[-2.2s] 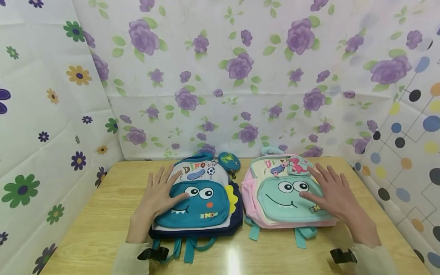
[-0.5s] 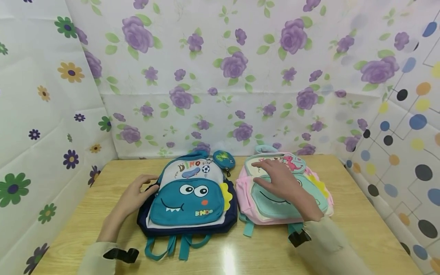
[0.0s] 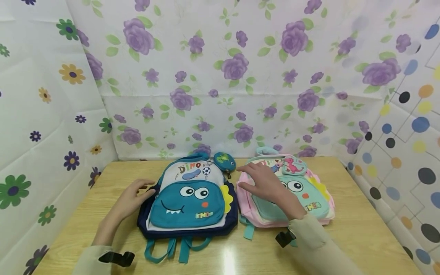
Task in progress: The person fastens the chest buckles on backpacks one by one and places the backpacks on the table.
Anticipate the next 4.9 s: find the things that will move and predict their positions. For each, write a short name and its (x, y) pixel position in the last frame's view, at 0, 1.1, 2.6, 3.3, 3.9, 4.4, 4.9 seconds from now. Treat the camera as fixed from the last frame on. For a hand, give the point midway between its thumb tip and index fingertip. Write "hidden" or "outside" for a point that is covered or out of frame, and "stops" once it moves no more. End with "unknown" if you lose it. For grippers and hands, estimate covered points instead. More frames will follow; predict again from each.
navy and teal dinosaur backpack: (189, 197) (189, 197) (190, 197) (187, 197) (183, 195) (183, 191) (182, 189)
left hand: (154, 184) (151, 186) (154, 186) (153, 181) (151, 173) (153, 163) (155, 156)
right hand: (235, 176) (220, 185) (221, 194) (219, 195) (217, 197) (215, 197) (212, 197)

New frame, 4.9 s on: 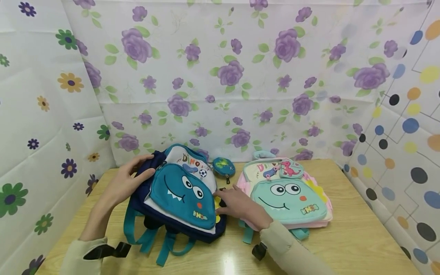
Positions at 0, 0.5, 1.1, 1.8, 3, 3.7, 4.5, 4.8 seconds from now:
navy and teal dinosaur backpack: (180, 194) (179, 192) (177, 188) (178, 187) (183, 187) (194, 186) (204, 187) (206, 187)
left hand: (153, 162) (157, 157) (158, 155) (173, 152) (194, 152) (209, 151) (227, 154) (229, 156)
right hand: (211, 202) (203, 198) (195, 207) (189, 206) (204, 184) (221, 169) (227, 165) (230, 165)

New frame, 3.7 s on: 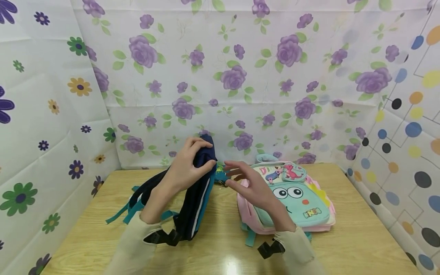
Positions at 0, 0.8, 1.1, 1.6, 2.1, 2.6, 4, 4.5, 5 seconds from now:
navy and teal dinosaur backpack: (197, 188) (207, 188) (209, 189) (213, 189) (214, 189) (215, 189) (216, 190) (217, 191) (215, 195)
left hand: (212, 154) (230, 157) (232, 158) (233, 160) (212, 163) (188, 170) (186, 187) (191, 192) (189, 194)
right hand: (224, 171) (230, 168) (232, 167) (234, 166) (235, 166) (236, 165) (242, 163) (245, 165) (245, 173)

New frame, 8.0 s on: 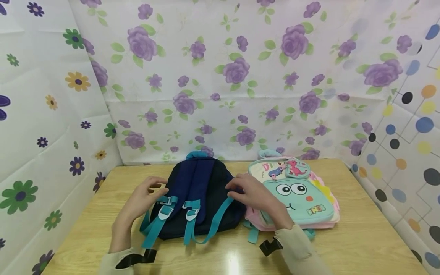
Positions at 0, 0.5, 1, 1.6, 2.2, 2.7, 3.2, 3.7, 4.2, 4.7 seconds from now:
left hand: (167, 184) (161, 184) (165, 188) (160, 196) (162, 201) (163, 201) (166, 201) (172, 198) (181, 186) (188, 199)
right hand: (224, 190) (204, 194) (193, 195) (184, 201) (184, 203) (188, 203) (192, 204) (198, 198) (204, 193) (207, 188)

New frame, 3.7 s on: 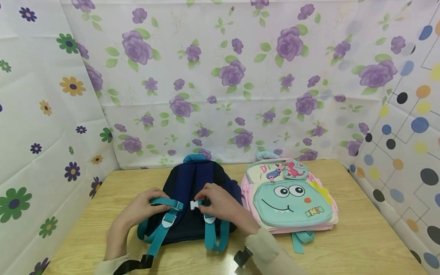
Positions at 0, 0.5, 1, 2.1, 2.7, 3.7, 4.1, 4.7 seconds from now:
left hand: (170, 202) (179, 190) (185, 203) (186, 200) (187, 199) (189, 202) (186, 201) (184, 201)
right hand: (196, 202) (202, 197) (204, 191) (202, 195) (200, 197) (198, 200) (199, 199) (199, 197)

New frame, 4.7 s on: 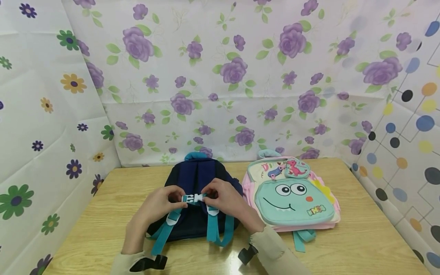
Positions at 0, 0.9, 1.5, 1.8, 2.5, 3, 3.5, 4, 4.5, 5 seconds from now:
left hand: (186, 199) (193, 200) (194, 197) (193, 196) (194, 196) (194, 196) (198, 196) (217, 195) (240, 197) (249, 197)
right hand: (201, 195) (199, 195) (204, 193) (212, 191) (232, 190) (241, 192) (248, 190) (258, 184) (273, 179) (287, 176)

